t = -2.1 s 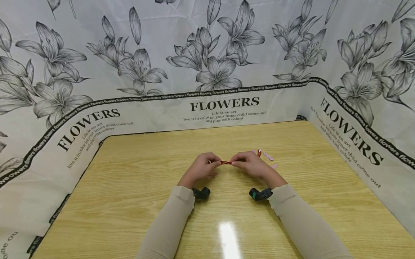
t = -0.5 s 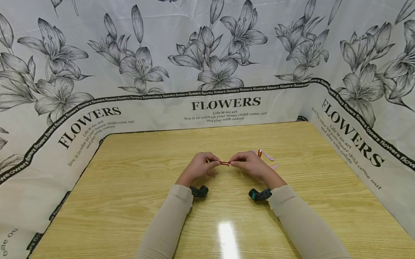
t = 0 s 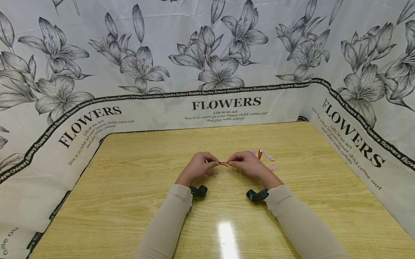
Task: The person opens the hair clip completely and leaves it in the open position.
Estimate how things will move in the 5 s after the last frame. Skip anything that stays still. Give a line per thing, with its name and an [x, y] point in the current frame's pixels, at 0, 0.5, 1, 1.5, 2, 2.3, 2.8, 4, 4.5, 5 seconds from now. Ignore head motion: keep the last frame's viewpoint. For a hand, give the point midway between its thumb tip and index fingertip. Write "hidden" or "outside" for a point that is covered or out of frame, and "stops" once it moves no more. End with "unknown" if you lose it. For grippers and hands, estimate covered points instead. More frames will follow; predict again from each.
red snap hair clip: [223, 163] [220, 165] [216, 167] [215, 169] [215, 169] [215, 169] [215, 169] hidden hidden hidden
left hand: [226, 163] [222, 164] [218, 165] [218, 168] [217, 169] [217, 168] [217, 168] [232, 165] [244, 166] [251, 166]
right hand: [234, 163] [231, 163] [227, 165] [226, 167] [226, 168] [226, 168] [226, 168] [243, 164] [255, 161] [262, 160]

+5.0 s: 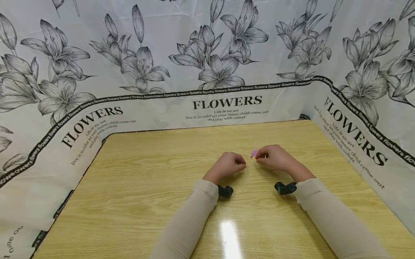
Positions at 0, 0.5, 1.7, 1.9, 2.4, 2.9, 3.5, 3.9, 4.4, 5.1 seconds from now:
light pink snap hair clip: hidden hidden [274, 166] [274, 166] [275, 166] [275, 166] [275, 165] [274, 165] [270, 164] [263, 162]
left hand: [251, 165] [259, 165] [272, 168] [274, 168] [276, 169] [277, 168] [275, 167] [275, 166] [270, 165] [262, 163]
right hand: [263, 159] [271, 159] [281, 161] [282, 162] [285, 164] [285, 164] [285, 164] [284, 164] [280, 165] [274, 163]

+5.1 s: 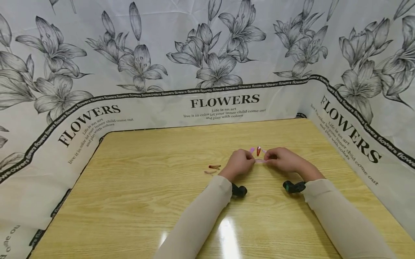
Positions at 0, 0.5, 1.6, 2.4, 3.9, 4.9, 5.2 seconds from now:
light pink snap hair clip: [260, 160] [252, 159] [236, 153] [228, 154] [222, 155] stops
left hand: [260, 161] [252, 159] [237, 154] [229, 153] [224, 155] stops
right hand: [271, 161] [263, 159] [246, 154] [238, 154] [233, 155] stops

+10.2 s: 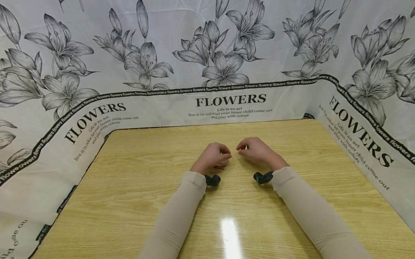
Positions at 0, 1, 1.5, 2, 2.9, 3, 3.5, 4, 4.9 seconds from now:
left hand: [237, 155] [250, 154] [255, 156] [256, 156] [258, 157] [258, 157] [258, 157] [257, 157] [253, 152]
right hand: [244, 150] [258, 145] [262, 146] [264, 147] [265, 150] [265, 150] [266, 150] [267, 149] [263, 146]

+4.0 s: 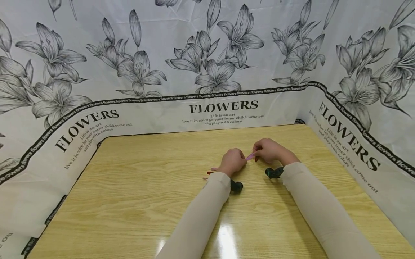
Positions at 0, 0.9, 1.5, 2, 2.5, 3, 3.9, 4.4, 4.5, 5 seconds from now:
bright pink snap hair clip: [250, 156] [244, 153] [240, 153] [235, 152] [231, 154] [226, 155] [219, 156] [215, 157] stops
left hand: [250, 162] [246, 157] [241, 154] [237, 152] [233, 154] [228, 154] [220, 156] [217, 157] stops
right hand: [260, 154] [256, 151] [251, 152] [246, 152] [241, 154] [237, 155] [229, 155] [226, 157] stops

